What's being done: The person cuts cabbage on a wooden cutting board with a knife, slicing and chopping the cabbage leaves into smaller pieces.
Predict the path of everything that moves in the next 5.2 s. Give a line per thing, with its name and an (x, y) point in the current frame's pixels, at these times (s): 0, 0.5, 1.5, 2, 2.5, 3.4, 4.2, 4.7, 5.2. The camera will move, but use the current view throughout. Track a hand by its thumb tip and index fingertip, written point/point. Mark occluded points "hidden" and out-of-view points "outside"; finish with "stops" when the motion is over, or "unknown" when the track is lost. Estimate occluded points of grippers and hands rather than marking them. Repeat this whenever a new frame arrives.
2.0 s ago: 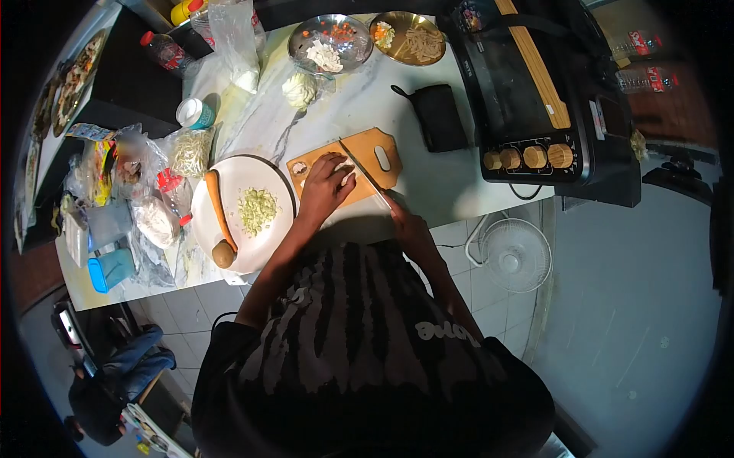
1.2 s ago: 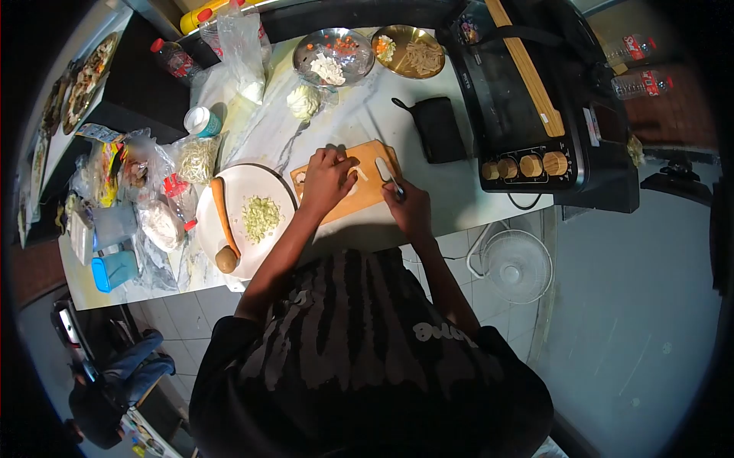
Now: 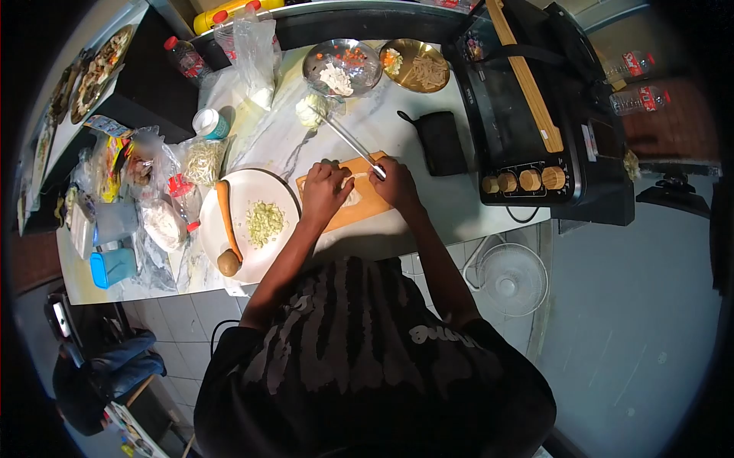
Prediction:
kitchen knife: (356, 144) (362, 137) (366, 130) (378, 169) (373, 173) (374, 173) (377, 173) (373, 176) (370, 177)
left hand: (350, 179)/(347, 170) (349, 179)/(346, 171) (348, 177)/(347, 170) (366, 186)/(365, 164) (366, 185)/(364, 167) (364, 183)/(365, 168) stops
right hand: (370, 170)/(375, 166) (371, 169)/(376, 163) (375, 163)/(384, 157) (394, 201)/(390, 179) (387, 209)/(382, 188) (388, 210)/(384, 187) (391, 210)/(388, 185) (387, 211)/(383, 189) (386, 213)/(382, 189)

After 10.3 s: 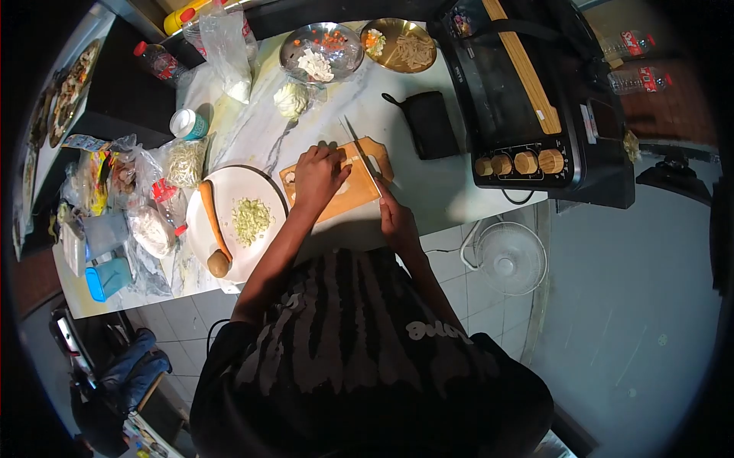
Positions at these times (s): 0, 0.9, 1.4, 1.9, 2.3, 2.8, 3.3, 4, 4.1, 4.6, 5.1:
kitchen knife: (368, 164) (361, 166) (365, 165) (382, 128) (364, 125) (345, 120) (361, 136) (350, 167) stops
thin pale cabbage strip: hidden hidden hidden (348, 172) (344, 169) (338, 158) (338, 158) (339, 157) (340, 157) (340, 154) (337, 160)
left hand: (345, 166)/(340, 156) (331, 161)/(327, 154) (336, 163)/(337, 153) (347, 168)/(343, 164) (345, 173)/(342, 164) (336, 156)/(336, 148) stops
right hand: (383, 200)/(376, 181) (379, 198)/(373, 179) (381, 196)/(375, 177) (360, 165)/(370, 149) (343, 167)/(354, 148) (348, 153)/(354, 137) (369, 179)/(368, 162) (368, 204)/(362, 186) (368, 205)/(362, 185) (369, 207)/(365, 182) (367, 211)/(363, 189)

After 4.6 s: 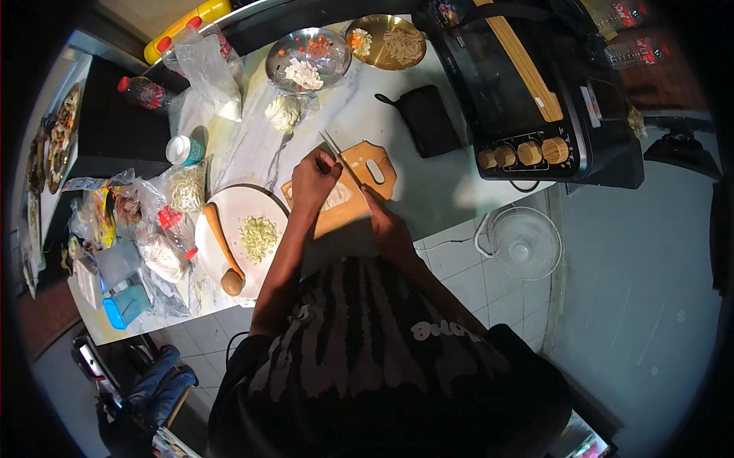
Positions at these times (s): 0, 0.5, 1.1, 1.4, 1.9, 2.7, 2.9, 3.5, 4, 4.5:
kitchen knife: (351, 173) (352, 178) (350, 177) (357, 178) (358, 174) (349, 179) (349, 180) (370, 178) (386, 175) (372, 189)
left hand: (338, 165)/(329, 164) (334, 164)/(328, 163) (335, 165)/(327, 164) (337, 163)/(327, 161) (335, 166)/(332, 164) (335, 164)/(325, 163) (335, 166)/(324, 165) (344, 169)/(338, 166) (346, 172)/(341, 164) (349, 172)/(344, 165)
right hand: (374, 213)/(367, 188) (372, 217)/(366, 195) (373, 217)/(367, 192) (376, 217)/(370, 194) (377, 213)/(371, 192) (370, 216)/(365, 193) (375, 218)/(367, 193) (389, 208)/(385, 197) (397, 199)/(399, 199) (384, 208)/(390, 210)

